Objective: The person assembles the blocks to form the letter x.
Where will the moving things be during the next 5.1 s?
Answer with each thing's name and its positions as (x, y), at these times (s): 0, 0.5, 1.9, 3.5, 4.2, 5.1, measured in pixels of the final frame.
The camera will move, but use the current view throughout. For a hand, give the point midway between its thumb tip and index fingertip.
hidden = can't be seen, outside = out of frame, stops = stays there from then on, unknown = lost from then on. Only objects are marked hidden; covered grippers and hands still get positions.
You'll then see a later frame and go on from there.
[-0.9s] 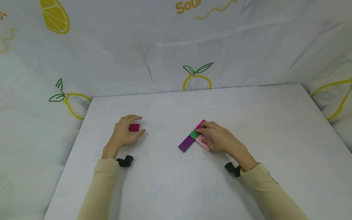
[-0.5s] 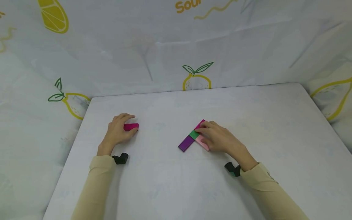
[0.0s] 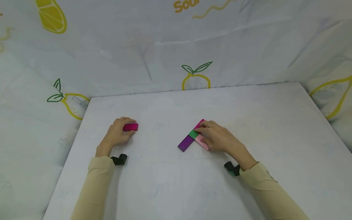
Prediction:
magenta rectangular block: (130, 127) (131, 127) (158, 124) (176, 125) (183, 127) (186, 129)
left hand: (137, 127) (137, 128) (164, 124) (182, 126) (188, 128) (192, 131)

